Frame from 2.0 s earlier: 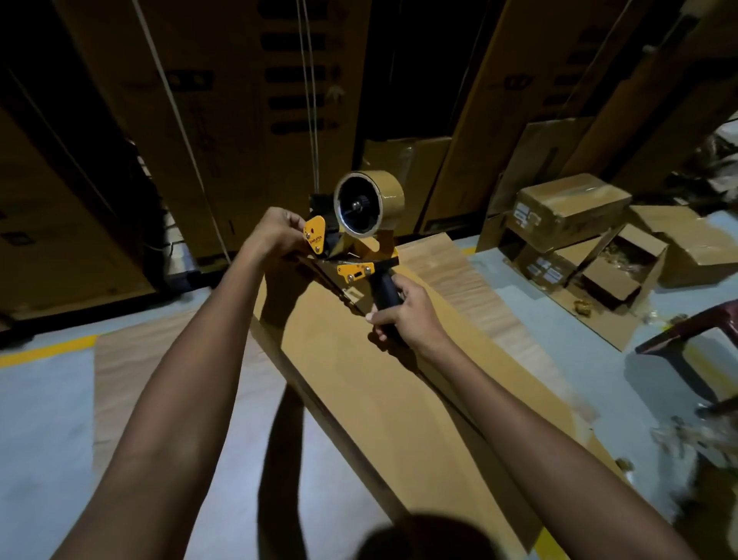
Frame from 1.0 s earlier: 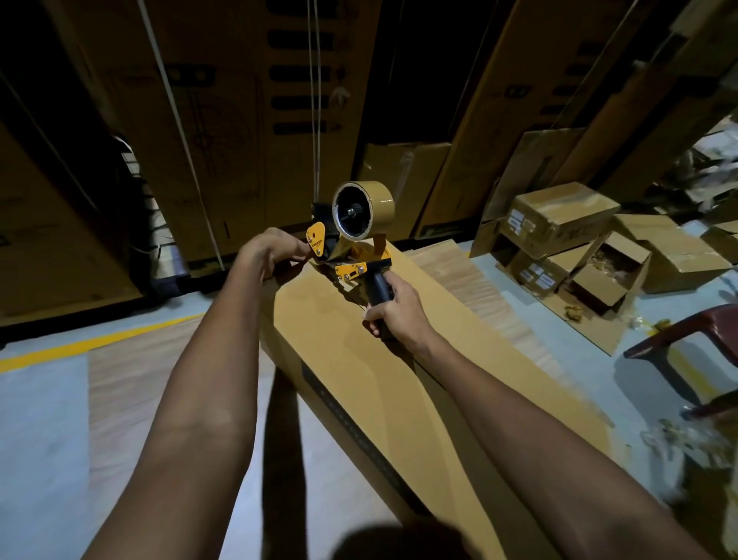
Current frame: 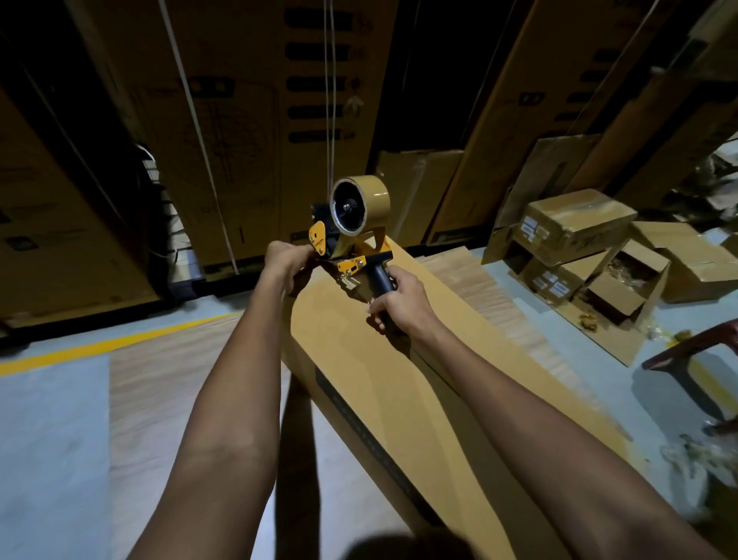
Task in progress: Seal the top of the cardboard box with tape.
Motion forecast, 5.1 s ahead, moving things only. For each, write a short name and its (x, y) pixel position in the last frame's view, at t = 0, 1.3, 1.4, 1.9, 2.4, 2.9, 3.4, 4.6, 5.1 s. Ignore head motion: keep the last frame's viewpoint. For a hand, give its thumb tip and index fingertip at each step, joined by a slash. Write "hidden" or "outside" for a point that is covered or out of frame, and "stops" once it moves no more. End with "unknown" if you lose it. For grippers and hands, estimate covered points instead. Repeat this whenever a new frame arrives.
yellow tape dispenser with brown tape roll: (355, 242) (386, 277) (376, 284) (397, 295) (393, 300) (411, 314) (425, 325) (455, 363) (480, 379)
left hand: (320, 253)/(313, 259) (325, 265)/(335, 269) (334, 254)/(331, 275) (337, 255)/(328, 266) (344, 278)/(335, 253) (358, 295)/(353, 275) (369, 308)/(368, 300) (400, 342)/(386, 311) (409, 356)/(399, 321)
right hand: (374, 309)/(375, 284) (411, 350)/(413, 341) (405, 349)/(407, 341) (425, 366)/(430, 359) (412, 348)/(420, 349) (433, 366)/(439, 368) (452, 381)/(463, 390) (485, 422)/(491, 426) (505, 446)/(520, 452)

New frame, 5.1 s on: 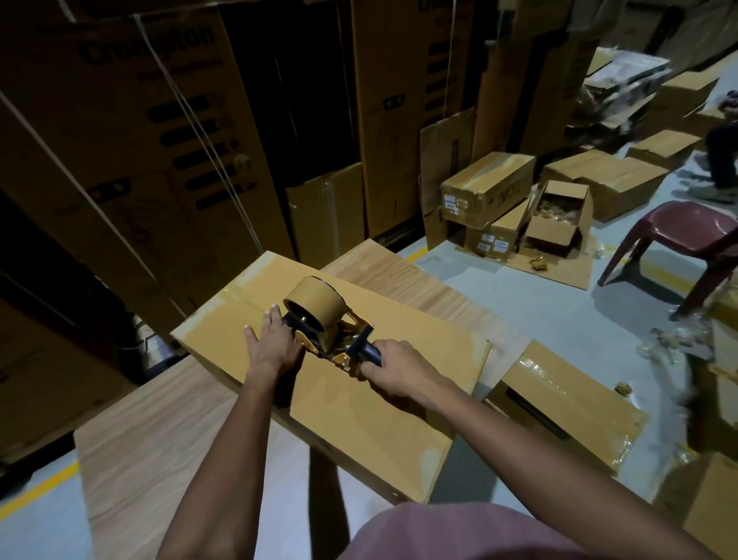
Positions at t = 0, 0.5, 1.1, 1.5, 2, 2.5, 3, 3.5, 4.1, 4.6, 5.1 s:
yellow tape dispenser with brown tape roll: (326, 324) (346, 335) (374, 348) (401, 358) (412, 371) (441, 378) (476, 401) (489, 398) (543, 423) stops
long plain cardboard box: (334, 360) (328, 360) (327, 361) (331, 362) (330, 360) (335, 359) (330, 357) (317, 352) (355, 369) (353, 361) (350, 358)
left hand: (300, 335)/(288, 312) (319, 339)/(302, 319) (344, 350)/(336, 327) (347, 356)/(341, 326) (365, 365)/(358, 339) (401, 383)/(380, 331) (439, 387)/(419, 333) (438, 390)/(429, 341) (509, 413)/(472, 385) (472, 406)/(465, 406) (471, 411)/(469, 383)
right hand: (362, 367)/(375, 367) (387, 376)/(398, 378) (419, 390)/(428, 391) (446, 406)/(458, 409) (461, 416)/(475, 419) (476, 433)/(491, 433) (527, 454)/(548, 457) (544, 462)/(581, 471) (561, 487)/(577, 498) (566, 486)/(589, 489) (578, 487)/(594, 494)

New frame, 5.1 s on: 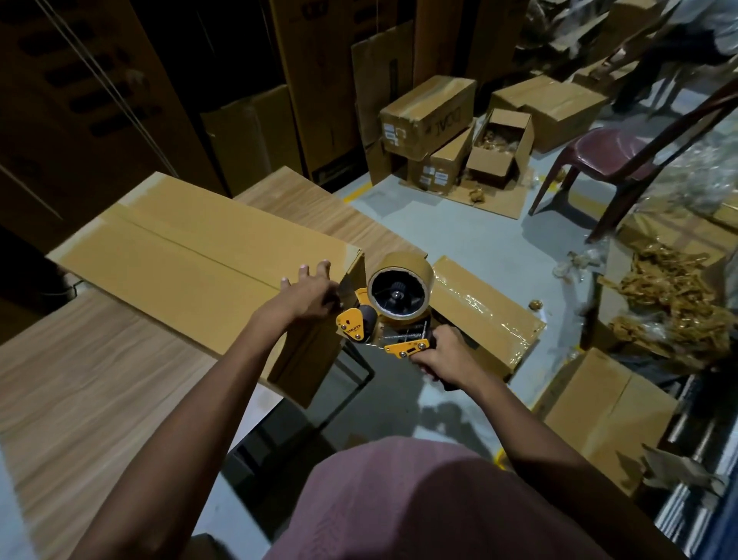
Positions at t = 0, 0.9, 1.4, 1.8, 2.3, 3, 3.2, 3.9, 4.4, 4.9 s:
yellow tape dispenser with brown tape roll: (391, 315) (381, 319) (404, 329) (428, 310) (415, 294) (371, 249) (369, 246) (367, 236) stops
long plain cardboard box: (210, 266) (206, 263) (204, 262) (200, 259) (195, 256) (224, 260) (229, 255) (219, 257) (205, 261) (189, 266)
left hand: (331, 307)/(336, 286) (323, 309)/(327, 280) (336, 315)/(330, 277) (322, 311)/(353, 271) (329, 308)/(322, 255) (353, 286)/(314, 244) (354, 271)/(310, 248) (318, 323)/(288, 269) (270, 293)/(269, 277) (225, 293)/(230, 271)
right hand: (414, 361)/(422, 363) (402, 358)/(422, 362) (416, 377)/(427, 385) (416, 363)/(413, 370) (387, 326)/(389, 334) (366, 282)/(370, 278) (360, 278)/(365, 282) (308, 297)/(303, 274) (284, 297)/(281, 260) (236, 311)/(239, 283)

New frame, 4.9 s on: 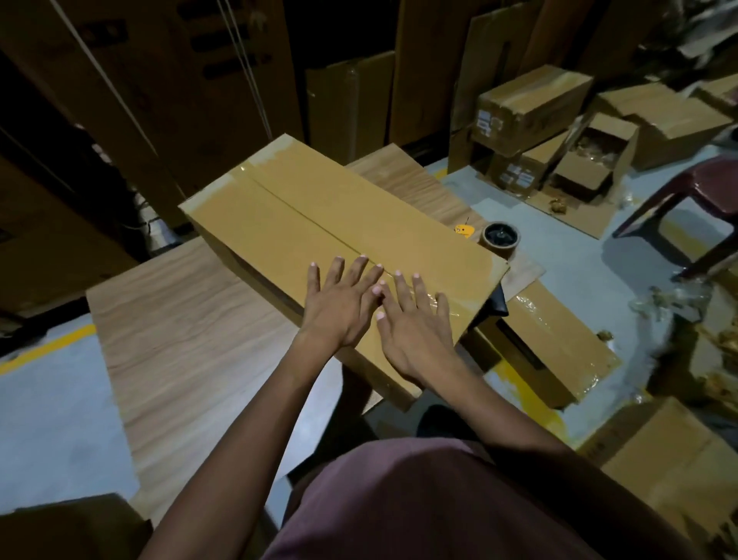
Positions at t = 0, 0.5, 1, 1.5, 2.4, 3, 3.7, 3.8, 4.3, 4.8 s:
long plain cardboard box: (340, 248) (341, 254) (345, 260) (350, 266) (347, 275) (349, 256) (336, 248) (335, 250) (339, 252) (281, 274)
left hand: (375, 285)/(375, 260) (309, 242)/(311, 242) (277, 218)/(260, 202) (257, 222)/(232, 209) (254, 223)/(230, 206) (256, 221)/(247, 214) (305, 250)/(294, 236) (321, 257)/(312, 243) (345, 273)/(332, 256) (329, 306)/(298, 290)
right hand: (384, 307)/(385, 275) (334, 254)/(332, 232) (311, 239)/(312, 219) (291, 229)/(294, 207) (244, 196)/(246, 175) (331, 258)/(331, 236) (369, 292)/(372, 267) (369, 293)/(371, 267) (463, 352)/(448, 318) (424, 314)/(428, 263)

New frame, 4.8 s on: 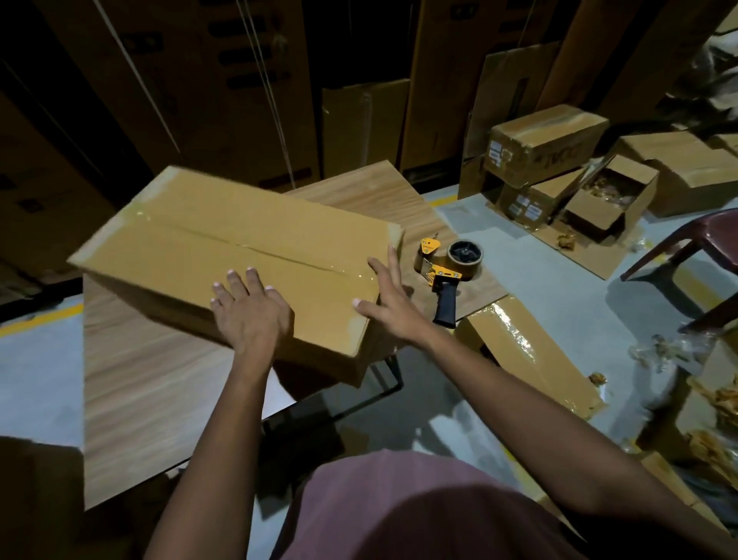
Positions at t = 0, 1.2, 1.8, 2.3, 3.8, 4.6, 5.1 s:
yellow tape dispenser with brown tape roll: (447, 267) (447, 267) (449, 267) (440, 247) (367, 185) (349, 164) (347, 168)
long plain cardboard box: (244, 260) (214, 320) (214, 310) (224, 312) (224, 312) (224, 312) (248, 296)
left hand: (267, 288)/(246, 271) (290, 231)/(270, 214) (404, 271)/(401, 262) (352, 236)/(363, 243) (281, 195)/(296, 196) (307, 175)/(313, 166) (312, 180)/(310, 179)
right hand: (351, 307)/(368, 262) (404, 293)/(378, 259) (442, 287)/(456, 302) (444, 258)/(434, 255) (361, 256)/(349, 246) (359, 213)/(355, 206) (358, 216)/(356, 212)

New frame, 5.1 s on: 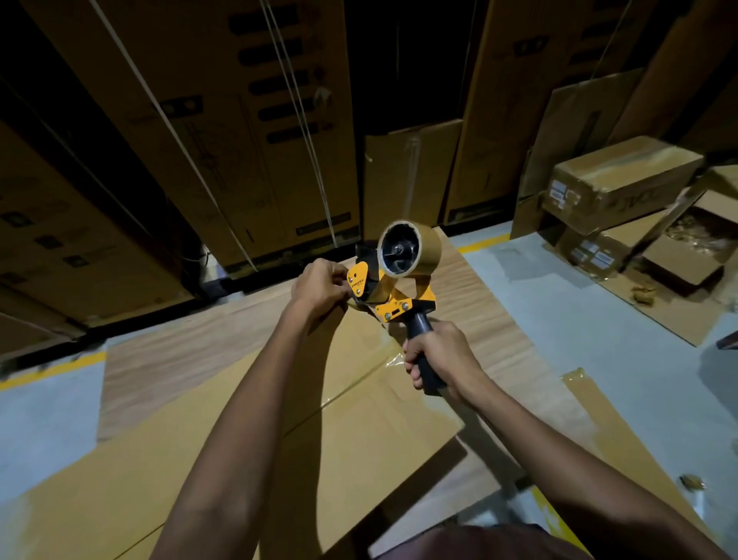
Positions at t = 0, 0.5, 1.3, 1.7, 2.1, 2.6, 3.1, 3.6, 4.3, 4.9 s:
yellow tape dispenser with brown tape roll: (398, 281) (395, 297) (398, 315) (399, 320) (422, 337) (419, 344) (432, 364) (447, 389) (508, 436) (514, 449)
long plain cardboard box: (271, 439) (259, 451) (249, 448) (252, 448) (253, 444) (249, 453) (228, 463) (229, 466) (232, 471) (231, 477)
left hand: (354, 292)/(351, 289) (349, 288)/(342, 299) (363, 309)/(350, 308) (367, 317)/(352, 303) (371, 319)/(359, 311) (380, 331)/(363, 325) (396, 350)/(366, 313) (409, 366)/(386, 322) (418, 382)/(398, 356) (429, 403)/(426, 411)
right hand: (411, 360)/(409, 353) (429, 373)/(425, 368) (437, 387)/(431, 382) (441, 388)/(436, 386) (461, 422)/(460, 411) (463, 422)/(460, 416) (473, 449)/(465, 440) (491, 471)/(488, 467) (532, 509)/(542, 515) (554, 541)/(546, 522)

